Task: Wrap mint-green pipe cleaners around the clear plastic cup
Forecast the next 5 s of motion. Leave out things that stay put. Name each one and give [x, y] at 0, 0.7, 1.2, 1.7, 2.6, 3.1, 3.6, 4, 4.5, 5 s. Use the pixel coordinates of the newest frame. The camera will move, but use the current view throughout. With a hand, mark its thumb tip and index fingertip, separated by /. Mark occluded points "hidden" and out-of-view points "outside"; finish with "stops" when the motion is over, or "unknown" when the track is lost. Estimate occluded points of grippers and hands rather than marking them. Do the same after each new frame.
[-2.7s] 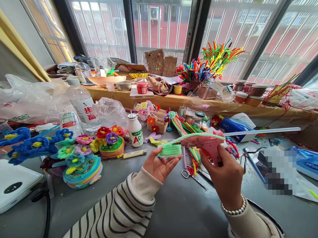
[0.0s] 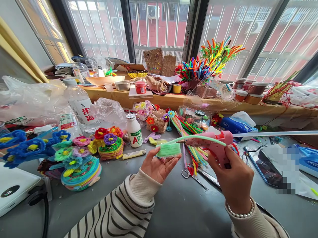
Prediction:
clear plastic cup wrapped in mint-green pipe cleaners: [168, 149] [169, 149] [169, 149] [170, 150] [169, 150] [169, 150] [168, 151] [162, 144] [164, 148] [162, 147]
pink hot glue gun: [213, 143] [216, 142] [219, 142] [223, 143] [224, 143] [223, 143] [223, 143] [209, 147] [194, 165] [194, 165]
mint-green pipe cleaner: [198, 137] [199, 141] [201, 142] [205, 145] [205, 146] [206, 148] [207, 151] [199, 144] [202, 149] [183, 149]
left hand: [162, 146]/[173, 148] [161, 146]/[175, 149] [161, 147]/[174, 150] [160, 147]/[175, 148] [160, 147]/[175, 149] [159, 148]/[177, 148] [158, 148]/[174, 147] [153, 145]/[168, 142] [158, 148]/[165, 140] [158, 152]/[163, 142]
right hand: [211, 152]/[218, 149] [213, 153]/[219, 153] [214, 154]/[220, 154] [217, 154]/[222, 155] [222, 156]/[224, 157] [221, 156]/[223, 157] [219, 155]/[222, 153] [204, 156]/[210, 154] [220, 141]/[215, 143] [190, 146]/[195, 155]

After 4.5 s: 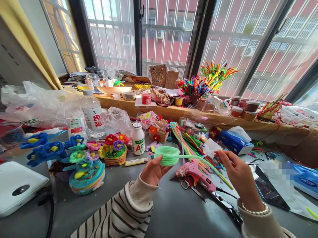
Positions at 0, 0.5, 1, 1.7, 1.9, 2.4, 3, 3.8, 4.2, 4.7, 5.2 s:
clear plastic cup wrapped in mint-green pipe cleaners: [167, 156] [166, 155] [171, 161] [173, 169] [173, 170] [174, 173] [170, 169] [170, 173] [171, 174] [171, 170] [174, 157]
mint-green pipe cleaner: [201, 159] [185, 158] [188, 163] [189, 171] [188, 172] [189, 175] [184, 166] [185, 169] [186, 171] [184, 167] [179, 167]
left hand: [161, 156]/[168, 149] [162, 159]/[166, 151] [163, 162]/[174, 154] [160, 167]/[178, 160] [159, 168]/[177, 161] [158, 170]/[183, 164] [155, 166]/[178, 160] [151, 167]/[179, 165] [155, 166]/[183, 168] [155, 161]/[181, 167] [162, 162]/[177, 154]
right hand: [218, 153]/[214, 155] [192, 155]/[195, 164] [193, 161]/[199, 168] [193, 168]/[195, 173] [193, 170]/[196, 176] [192, 171]/[194, 177] [184, 165]/[191, 169] [185, 166]/[193, 169] [186, 168]/[179, 151] [187, 166]/[185, 166] [182, 163]/[184, 166]

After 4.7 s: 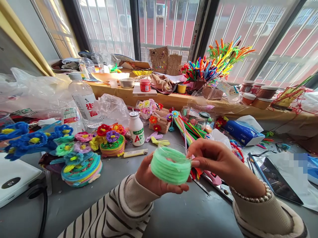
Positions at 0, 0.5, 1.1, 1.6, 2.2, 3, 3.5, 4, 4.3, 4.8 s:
clear plastic cup wrapped in mint-green pipe cleaners: [171, 165] [175, 151] [172, 151] [172, 151] [171, 151] [170, 162] [168, 152] [168, 150] [167, 151] [165, 150]
mint-green pipe cleaner: [187, 163] [181, 162] [178, 161] [178, 161] [176, 162] [177, 166] [178, 161] [179, 156] [178, 157] [183, 151]
left hand: [152, 155]/[183, 162] [161, 157]/[179, 146] [169, 159]/[172, 144] [168, 159]/[172, 144] [164, 156]/[169, 143] [175, 181]/[155, 149] [171, 167]/[159, 139] [165, 150]/[167, 144] [164, 150]/[168, 143] [157, 146]/[165, 142]
right hand: [191, 163]/[188, 161] [185, 158]/[186, 161] [182, 160]/[182, 161] [180, 159]/[181, 161] [180, 160]/[180, 162] [184, 165]/[177, 162] [183, 159]/[180, 159] [177, 160]/[177, 157] [175, 159]/[175, 157] [177, 154]/[171, 142]

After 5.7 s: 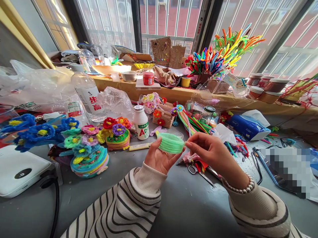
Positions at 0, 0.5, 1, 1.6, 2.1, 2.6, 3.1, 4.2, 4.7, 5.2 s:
clear plastic cup wrapped in mint-green pipe cleaners: [171, 143] [172, 144] [174, 146] [178, 151] [179, 153] [175, 146] [173, 146] [167, 139] stops
pink hot glue gun: [192, 158] [192, 158] [192, 158] [192, 158] [192, 158] [192, 158] [192, 158] [192, 158] [203, 158] [221, 146]
mint-green pipe cleaner: [183, 143] [184, 145] [187, 148] [190, 155] [192, 157] [192, 150] [193, 160] [184, 138] stops
left hand: [161, 138]/[172, 136] [161, 138]/[173, 137] [162, 140]/[178, 139] [164, 141]/[184, 144] [165, 143]/[188, 149] [164, 139]/[177, 139] [165, 140]/[177, 141] [157, 134]/[169, 140] [157, 134]/[165, 137] [156, 135]/[164, 139]
right hand: [185, 145]/[187, 147] [184, 147]/[188, 149] [188, 150]/[192, 151] [190, 156]/[197, 153] [192, 161]/[199, 155] [196, 155]/[203, 154] [202, 168]/[207, 167] [221, 160]/[224, 161] [200, 164]/[205, 155] [216, 153]/[225, 146]

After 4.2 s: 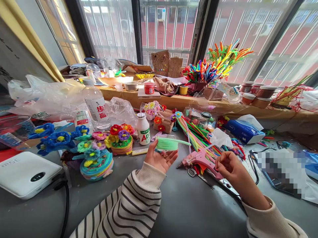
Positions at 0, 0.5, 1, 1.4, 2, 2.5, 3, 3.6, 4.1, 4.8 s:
clear plastic cup wrapped in mint-green pipe cleaners: [167, 143] [166, 144] [166, 144] [173, 147] [178, 152] [177, 151] stops
pink hot glue gun: [201, 161] [199, 159] [213, 148] [228, 147] [231, 160] [233, 166] [232, 166] [231, 166] [233, 165] [235, 164]
mint-green pipe cleaner: [183, 142] [183, 143] [183, 142] [195, 157] [194, 163] [188, 159] [187, 160] [187, 159] [187, 159] [192, 158]
left hand: [158, 139]/[169, 144] [158, 139]/[166, 142] [157, 140]/[164, 144] [165, 148]/[171, 140] [173, 158]/[177, 144] [173, 155]/[175, 143] stops
right hand: [218, 162]/[220, 163] [199, 167]/[203, 158] [212, 155]/[221, 149] [220, 155]/[230, 153] [219, 163]/[237, 174] [218, 166]/[226, 156] [217, 165]/[222, 155] [217, 165]/[222, 156] [221, 165]/[224, 156] [220, 166]/[226, 156]

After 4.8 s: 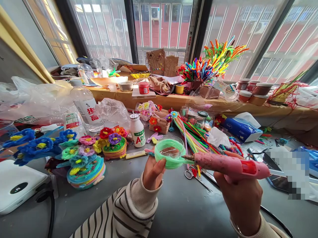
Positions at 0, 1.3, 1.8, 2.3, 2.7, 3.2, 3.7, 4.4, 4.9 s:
clear plastic cup wrapped in mint-green pipe cleaners: [170, 153] [170, 154] [170, 154] [170, 154] [170, 154] [170, 155] [171, 155] [159, 146] [153, 142]
pink hot glue gun: [232, 167] [233, 166] [234, 165] [234, 164] [233, 163] [232, 162] [231, 161] [220, 151] [198, 166]
mint-green pipe cleaner: [186, 161] [187, 163] [188, 163] [189, 163] [190, 163] [193, 164] [196, 167] [178, 153] [174, 148]
left hand: [165, 158]/[169, 146] [163, 159]/[168, 146] [164, 159]/[167, 144] [163, 158]/[167, 145] [163, 158]/[168, 146] [162, 158]/[167, 144] [162, 159]/[171, 147] [143, 142]/[162, 137] [139, 140]/[156, 133]
right hand: [217, 168]/[223, 157] [222, 168]/[224, 155] [221, 167]/[224, 155] [222, 168]/[223, 155] [224, 167]/[226, 154] [223, 166]/[226, 152] [224, 165]/[226, 152] [212, 157]/[221, 157] [197, 172]/[204, 172]

